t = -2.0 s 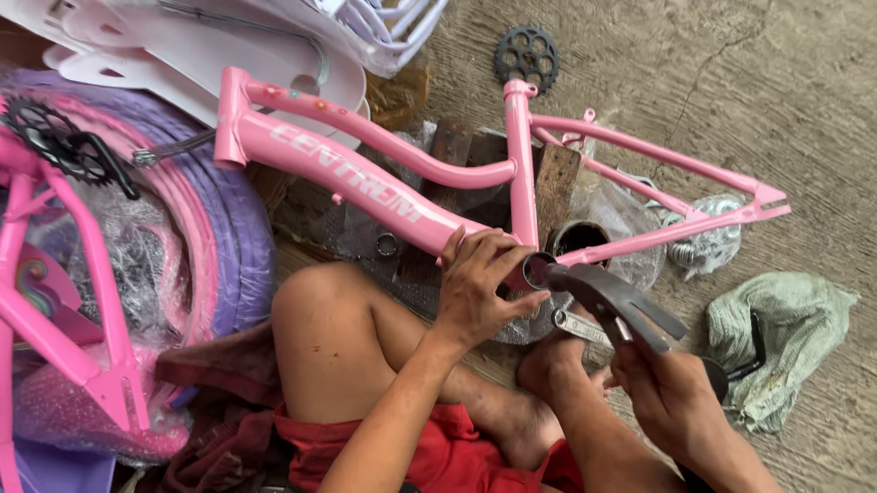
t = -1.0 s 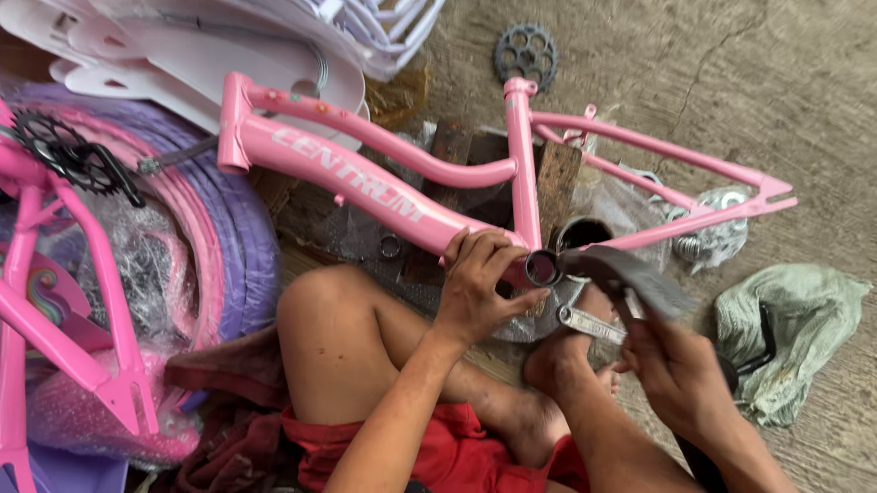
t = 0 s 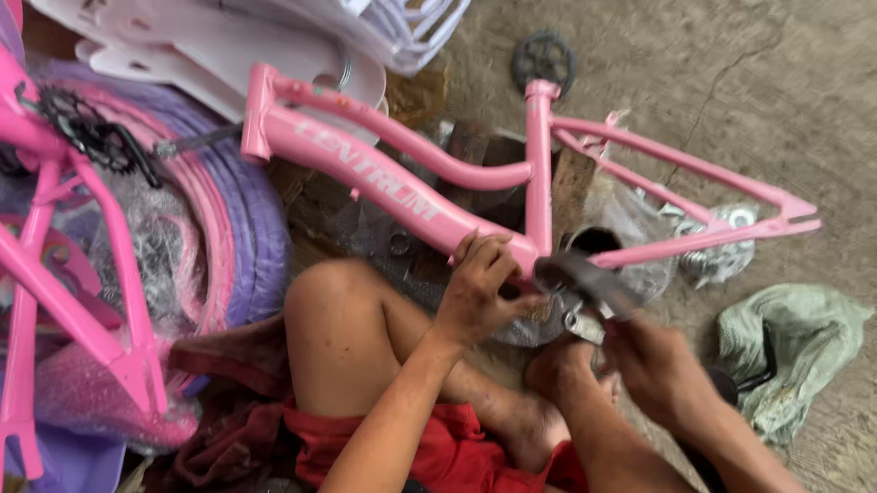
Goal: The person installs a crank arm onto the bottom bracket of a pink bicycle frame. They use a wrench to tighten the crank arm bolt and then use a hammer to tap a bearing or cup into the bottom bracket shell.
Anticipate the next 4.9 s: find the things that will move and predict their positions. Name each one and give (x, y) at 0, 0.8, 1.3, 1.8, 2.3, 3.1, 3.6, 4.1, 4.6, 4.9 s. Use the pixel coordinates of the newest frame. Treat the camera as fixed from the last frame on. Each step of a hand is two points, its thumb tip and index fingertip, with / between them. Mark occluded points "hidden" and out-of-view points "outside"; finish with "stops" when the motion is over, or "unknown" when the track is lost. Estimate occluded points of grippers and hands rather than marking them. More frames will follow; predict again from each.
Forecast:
claw hammer: (614, 319) (662, 324) (626, 340) (646, 344) (602, 311) (640, 307) (662, 338) (628, 343) (646, 342) (639, 330)
left hand: (543, 304)/(517, 272) (553, 302)/(536, 254) (547, 302)/(534, 256) (551, 303)/(535, 253) (547, 301)/(527, 253) (554, 301)/(530, 257) stops
right hand: (611, 335)/(601, 318) (650, 330)/(650, 281) (629, 357)/(620, 341) (632, 354)/(625, 324) (613, 330)/(601, 316) (629, 318)/(622, 294) (652, 343)/(650, 303) (625, 359)/(618, 342) (627, 353)/(621, 344) (620, 343)/(619, 340)

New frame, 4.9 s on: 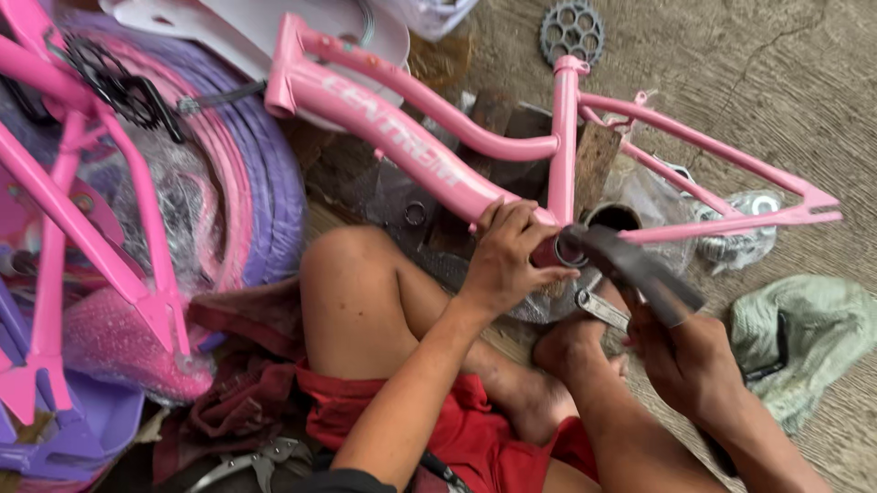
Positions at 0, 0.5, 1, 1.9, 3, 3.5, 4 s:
claw hammer: (655, 310) (633, 269) (667, 301) (655, 380) (653, 340) (644, 332) (651, 336)
left hand: (572, 278)/(555, 227) (569, 282)/(551, 231) (577, 276)/(561, 222) (550, 281)/(559, 237) (500, 214)/(502, 212) (508, 214)/(505, 217) (511, 211)/(508, 214)
right hand: (635, 322)/(634, 319) (633, 293)/(624, 272) (657, 311)/(649, 290) (649, 383)/(665, 363) (631, 345)/(629, 325) (629, 349)/(629, 313) (637, 349)/(637, 324)

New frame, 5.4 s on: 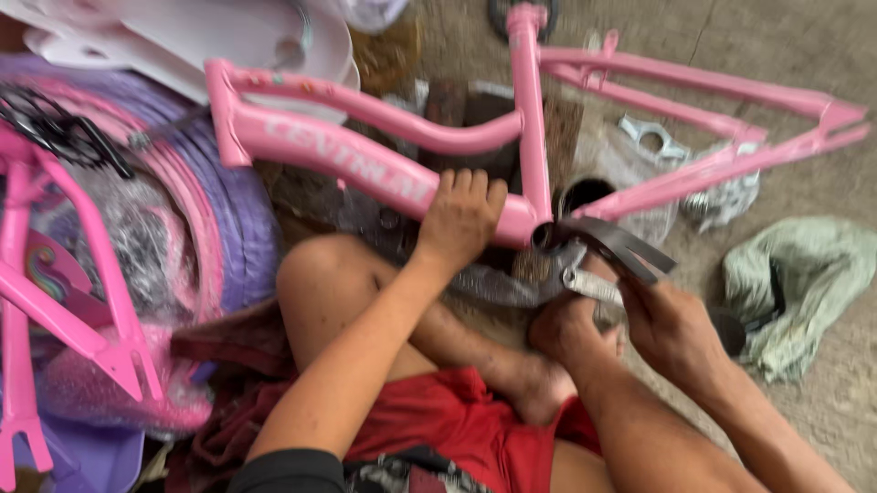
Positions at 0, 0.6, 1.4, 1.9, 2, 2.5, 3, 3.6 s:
light pink Centrum bicycle frame: (529, 125) (530, 123) (530, 119) (535, 118) (535, 117) (536, 117) stops
claw hammer: (630, 278) (632, 277) (727, 290) (791, 295) (766, 292) (717, 309) (704, 312) (628, 306)
right hand: (625, 298)/(623, 277) (625, 293)/(620, 266) (694, 302)/(686, 285) (732, 322)/(713, 318) (694, 310)/(676, 306) (677, 311)/(666, 293) (660, 318)/(658, 308) (643, 324)/(620, 295)

